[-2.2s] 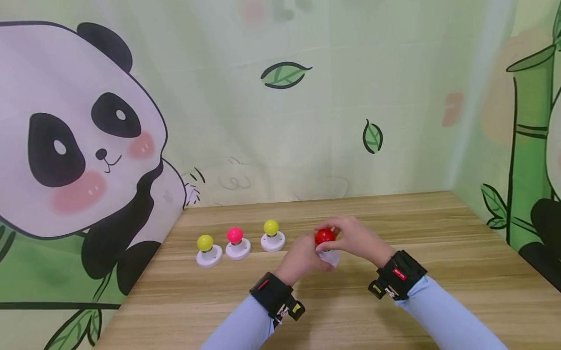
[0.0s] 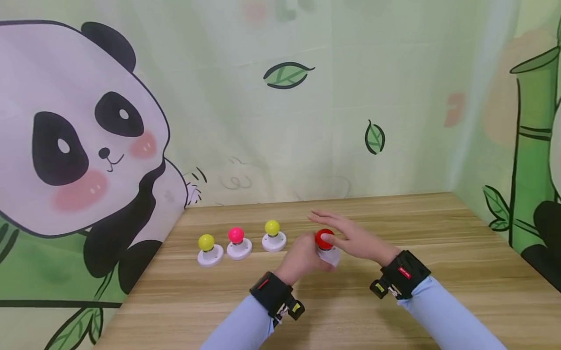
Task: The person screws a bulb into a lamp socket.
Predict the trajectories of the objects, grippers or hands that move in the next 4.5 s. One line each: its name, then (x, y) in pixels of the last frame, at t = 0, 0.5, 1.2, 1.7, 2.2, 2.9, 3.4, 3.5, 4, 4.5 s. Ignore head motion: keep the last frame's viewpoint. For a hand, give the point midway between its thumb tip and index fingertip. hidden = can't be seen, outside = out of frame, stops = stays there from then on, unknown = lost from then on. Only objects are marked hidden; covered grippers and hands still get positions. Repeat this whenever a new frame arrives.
right hand: (309, 226) (311, 231) (311, 234) (315, 223) (315, 232) (316, 236) (316, 238) (316, 239) (317, 237) (313, 234)

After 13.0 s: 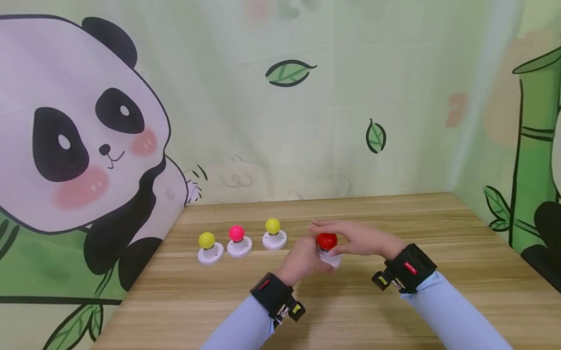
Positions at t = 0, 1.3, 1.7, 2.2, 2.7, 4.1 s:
red light bulb: (326, 240) (326, 237) (325, 236) (317, 233) (306, 229) (264, 244)
white lamp socket: (330, 258) (329, 257) (328, 257) (322, 248) (311, 243) (269, 258)
left hand: (325, 248) (326, 250) (325, 249) (319, 244) (307, 240) (267, 252)
right hand: (313, 237) (314, 236) (311, 232) (342, 207) (351, 244) (343, 247)

